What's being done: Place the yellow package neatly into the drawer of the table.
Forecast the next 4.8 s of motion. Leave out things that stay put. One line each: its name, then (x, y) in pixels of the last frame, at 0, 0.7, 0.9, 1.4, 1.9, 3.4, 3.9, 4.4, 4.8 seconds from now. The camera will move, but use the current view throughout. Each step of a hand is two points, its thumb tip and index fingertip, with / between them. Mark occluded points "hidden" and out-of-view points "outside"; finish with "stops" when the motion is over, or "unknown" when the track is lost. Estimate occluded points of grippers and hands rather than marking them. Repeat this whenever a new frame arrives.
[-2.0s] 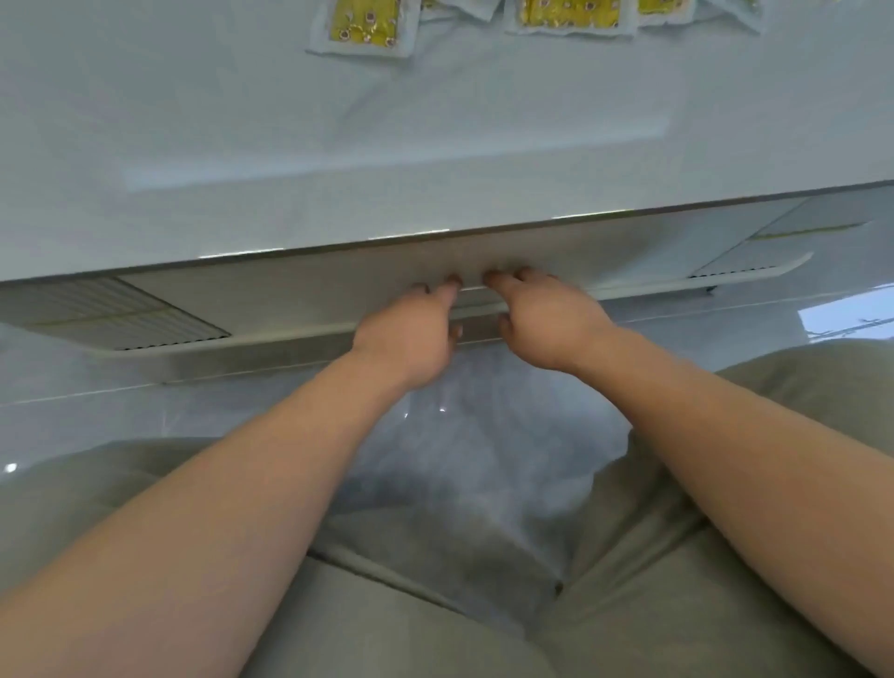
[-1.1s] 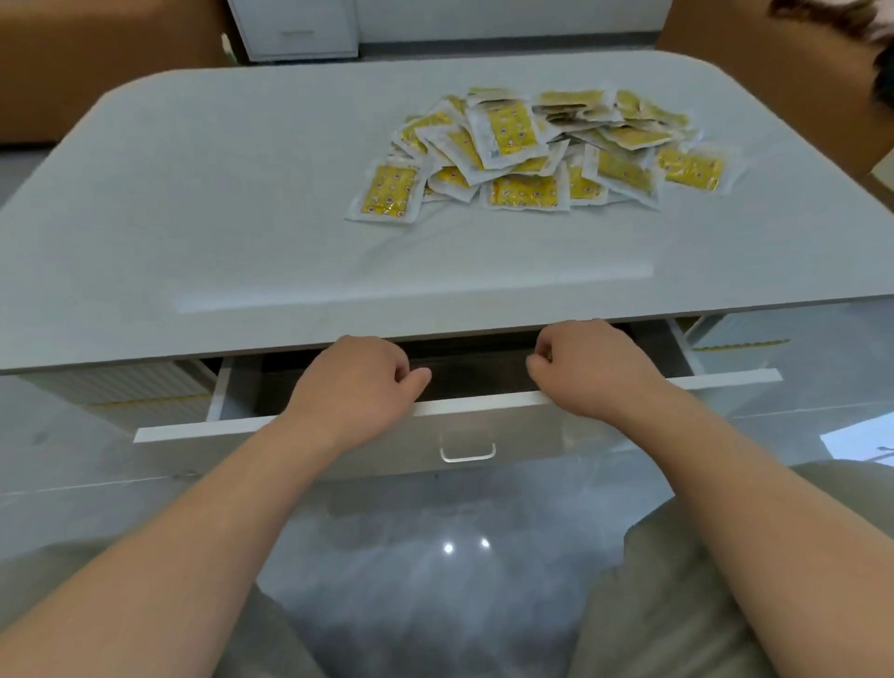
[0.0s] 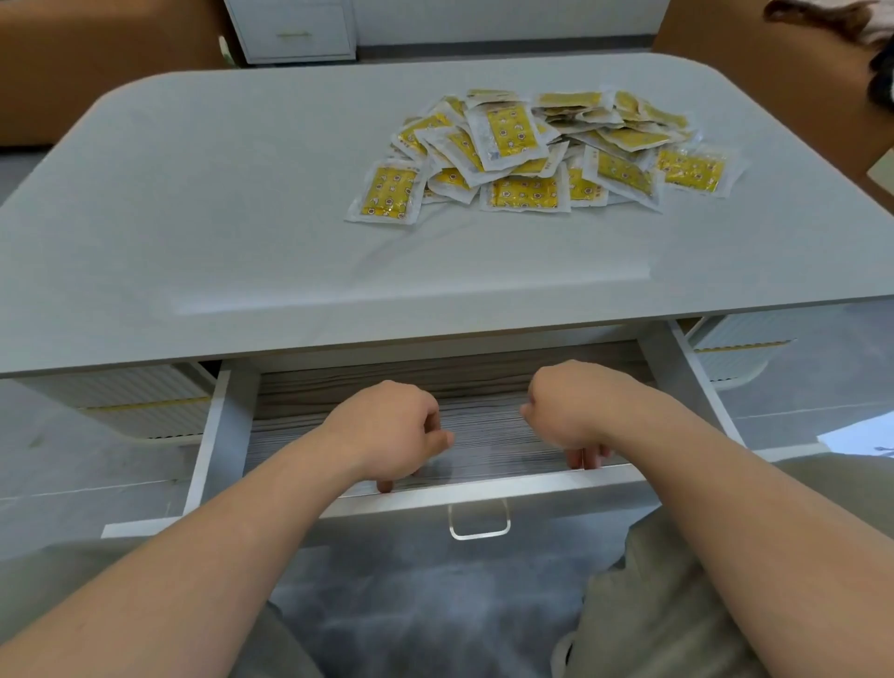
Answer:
white drawer with wood-grain bottom: (468, 433) (467, 448) (469, 452) (478, 454) stops
yellow and white packet: (390, 193) (390, 193) (390, 193) (390, 193) (384, 204) (320, 464) (287, 495) (284, 497) (265, 505)
yellow and white packet: (508, 131) (508, 131) (508, 131) (508, 131) (507, 134) (424, 412) (388, 454) (348, 481) (328, 483)
left hand: (451, 426)/(428, 442) (467, 470)/(435, 487) (464, 463)/(440, 482) (415, 230)/(407, 221) (399, 214)/(373, 221) (319, 433)/(341, 411) (276, 470)/(288, 454) (297, 494)/(304, 436) (262, 482)/(288, 431)
right hand: (539, 405)/(553, 431) (528, 440)/(563, 473) (529, 441)/(561, 475) (538, 222)/(542, 241) (488, 171)/(503, 154) (427, 402)/(394, 353) (411, 427)/(397, 422) (365, 452)/(351, 437) (349, 456)/(336, 439)

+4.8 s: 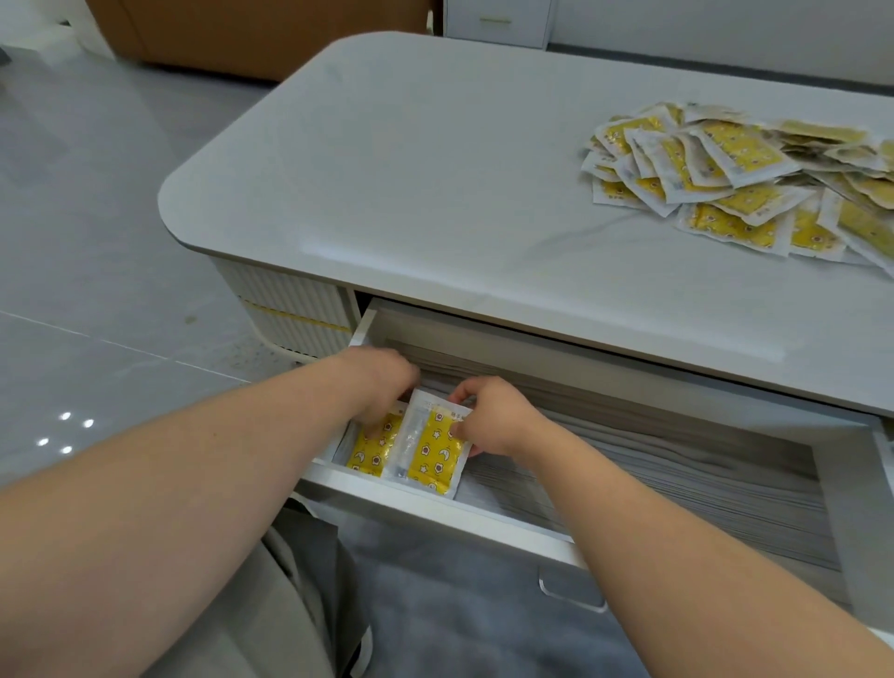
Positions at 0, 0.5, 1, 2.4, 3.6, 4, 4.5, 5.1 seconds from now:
yellow and white packet: hidden hidden hidden (612, 276) (575, 324) (577, 340) (486, 448) (477, 460)
yellow and white packet: hidden hidden hidden (695, 262) (682, 348) (657, 364) (579, 461) (537, 477)
yellow and white packet: hidden hidden hidden (572, 223) (569, 241) stops
left hand: (375, 422)/(407, 384) (374, 401)/(398, 399) (510, 298)/(482, 309) (596, 267)/(570, 282) (583, 341)/(569, 289) (593, 321)/(587, 308) (499, 419)/(504, 412) (481, 449)/(495, 413)
right hand: (458, 430)/(449, 409) (443, 436)/(452, 386) (587, 316)/(573, 322) (683, 264)/(704, 248) (666, 332)/(685, 290) (652, 335)/(666, 325) (592, 432)/(569, 422) (555, 454)/(537, 443)

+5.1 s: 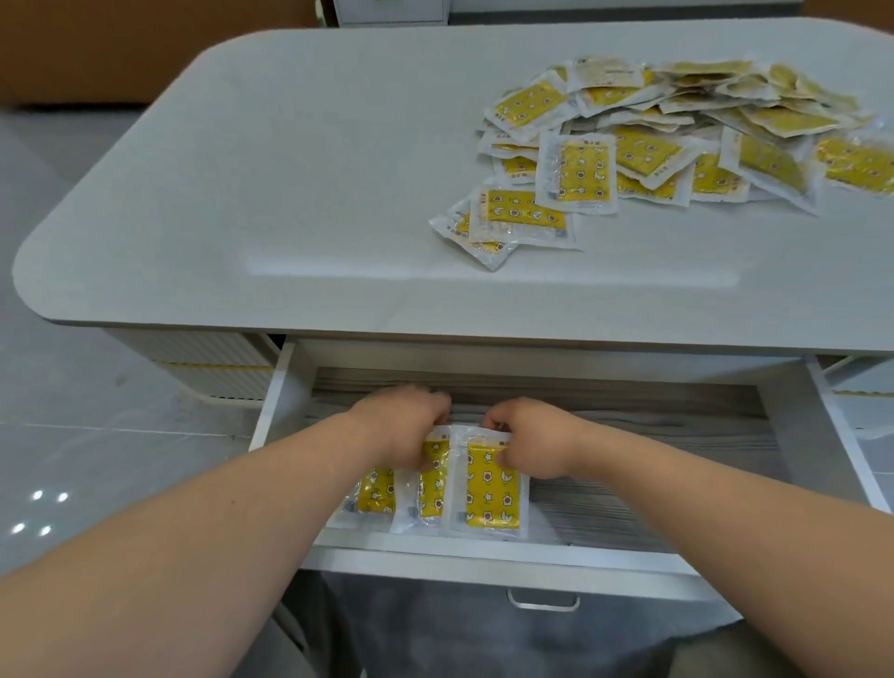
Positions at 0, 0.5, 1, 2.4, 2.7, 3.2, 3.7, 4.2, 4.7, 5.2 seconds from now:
yellow and white packet: (429, 478) (430, 478) (447, 478) stops
yellow and white packet: (472, 233) (472, 233) (484, 241) (478, 307) (485, 319) (498, 360) (529, 475) (525, 486) (521, 484) (528, 493)
yellow and white packet: (525, 214) (525, 214) (520, 210) (564, 288) (567, 302) (589, 365) (616, 459) (600, 485) (578, 489) (597, 504)
left hand: (431, 466)/(441, 424) (423, 463)/(434, 418) (496, 274)/(481, 239) (478, 303)/(485, 244) (496, 319)/(495, 249) (514, 335)/(514, 319) (534, 459)/(539, 431) (526, 479)/(519, 432) (508, 479)/(534, 421) (514, 441)/(514, 417)
right hand: (505, 455)/(486, 448) (516, 436)/(504, 418) (548, 280)/(533, 238) (543, 319)/(562, 257) (553, 323)/(557, 240) (587, 371)/(580, 329) (610, 438)/(588, 415) (604, 467)/(586, 444) (569, 485)/(563, 431) (597, 422)/(596, 421)

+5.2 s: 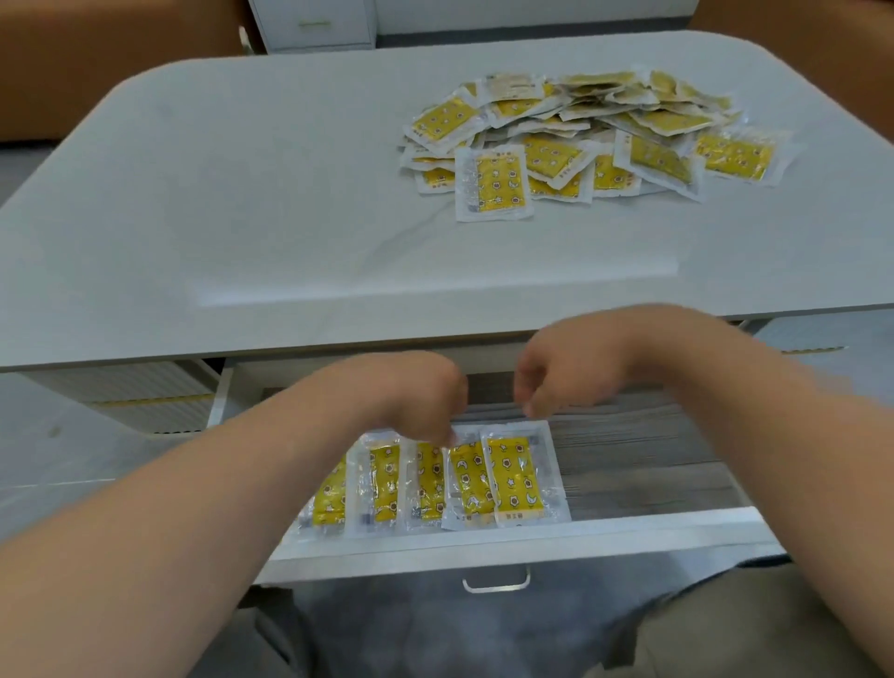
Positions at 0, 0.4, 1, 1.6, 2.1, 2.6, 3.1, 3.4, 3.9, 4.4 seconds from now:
yellow and white packet: (494, 183) (494, 183) (489, 236) (480, 277) (473, 279) (521, 407) (553, 458) (542, 475) (533, 472) (543, 471)
yellow and white packet: (555, 157) (555, 157) (554, 199) (559, 283) (560, 285) (589, 350) (627, 439) (604, 457) (582, 469) (596, 469)
left hand: (453, 434)/(455, 411) (509, 236)/(511, 212) (504, 265)/(489, 266) (485, 287)/(477, 269) (491, 299)/(460, 227) (524, 373)/(528, 344) (554, 434)/(550, 416) (551, 449)/(547, 414) (513, 433)/(535, 414) (575, 323)/(543, 343)
right hand: (524, 405)/(526, 405) (608, 232)/(607, 217) (564, 219)/(561, 201) (553, 253)/(567, 249) (535, 262)/(569, 244) (571, 338)/(558, 310) (634, 425)/(615, 411) (618, 451)/(589, 439) (585, 462)/(596, 431) (612, 329)/(613, 345)

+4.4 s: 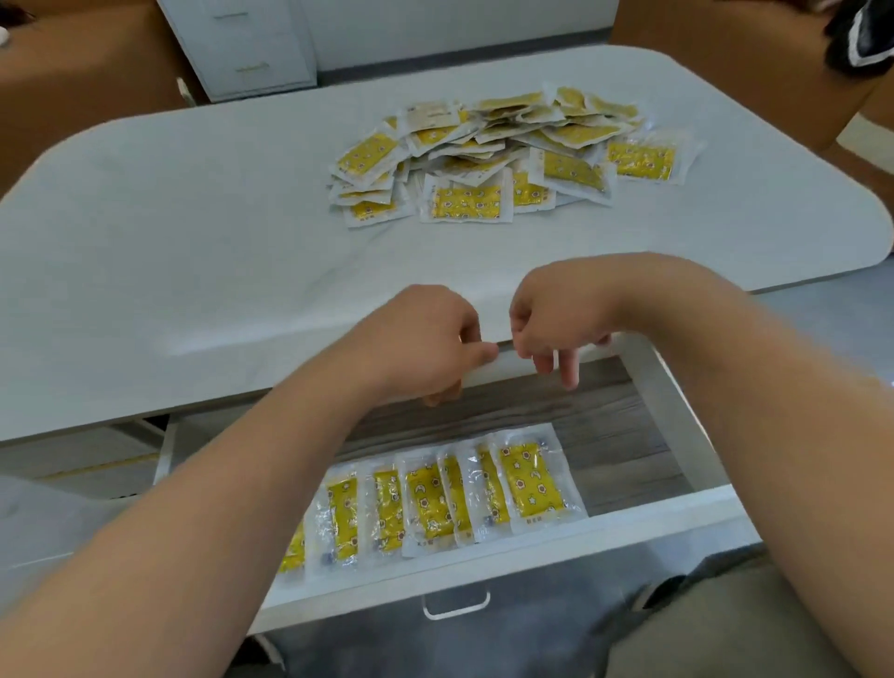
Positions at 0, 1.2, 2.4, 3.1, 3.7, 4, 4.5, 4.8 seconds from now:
yellow and white packet: (367, 157) (365, 188) (430, 324) (529, 445) (570, 467) (562, 473) stops
yellow and white packet: (571, 172) (559, 201) (540, 313) (584, 407) (623, 453) (609, 462) (603, 466) (599, 464)
left hand: (493, 340)/(467, 363) (405, 236)/(369, 231) (443, 320)/(421, 250) (522, 438)/(518, 407) (560, 449)/(571, 421) (561, 455)/(563, 419) (557, 440)/(546, 406) (568, 243)/(554, 253)
right hand: (531, 340)/(535, 355) (528, 221)/(566, 214) (525, 308)/(553, 267) (579, 375)/(555, 364) (622, 418)/(609, 424) (603, 425)/(580, 424) (609, 416)/(597, 406) (633, 289)/(626, 310)

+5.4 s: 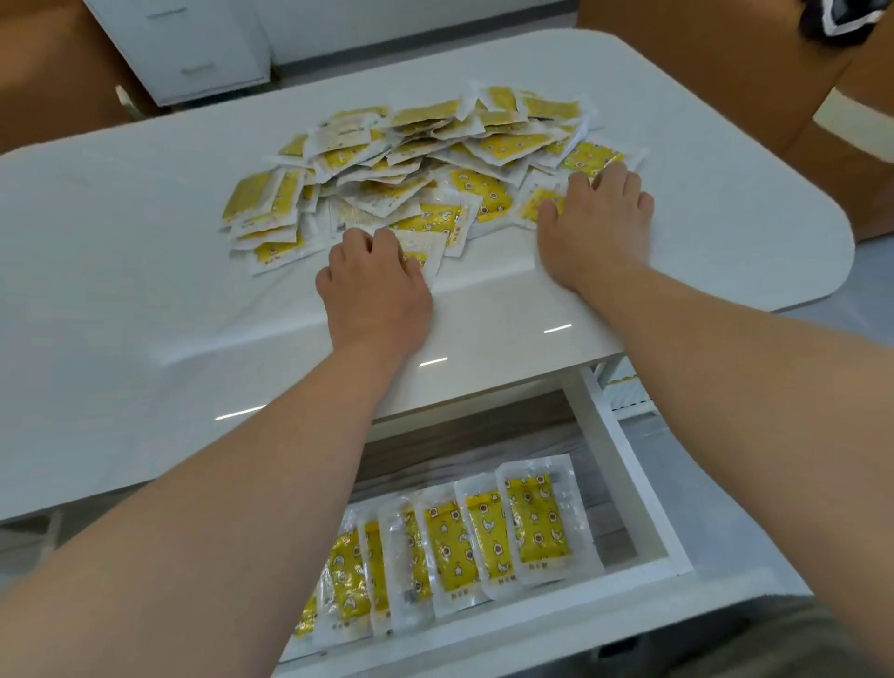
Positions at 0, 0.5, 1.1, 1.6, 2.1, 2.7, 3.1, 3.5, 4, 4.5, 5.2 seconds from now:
yellow and white packet: (398, 257) (403, 264) (405, 276) (388, 297) (489, 542) (500, 536) (515, 529) (552, 522) stops
yellow and white packet: (562, 204) (563, 216) (560, 383) (565, 497) (587, 496) (581, 509) (586, 503) (599, 501) stops
yellow and white packet: (432, 221) (432, 221) (432, 221) (432, 221) (432, 221) (432, 221) (432, 221) (432, 221) (432, 221) (428, 223) (451, 269)
left hand: (409, 256)/(391, 256) (425, 266)/(379, 249) (415, 266)/(378, 247) (386, 283)/(362, 252) (486, 507)/(505, 513) (502, 507)/(515, 498) (507, 509)/(520, 486) (549, 507)/(550, 468) (545, 419)/(527, 428) (475, 267)/(441, 244) (468, 266)/(433, 254)
right hand: (554, 199)/(582, 192) (559, 208)/(591, 205) (592, 329)/(587, 316) (572, 465)/(532, 441) (580, 452)/(546, 438) (574, 482)/(558, 446) (593, 460)/(565, 430) (600, 439)/(590, 443) (605, 377)/(596, 399) (587, 243)/(624, 206) (571, 193)/(608, 189)

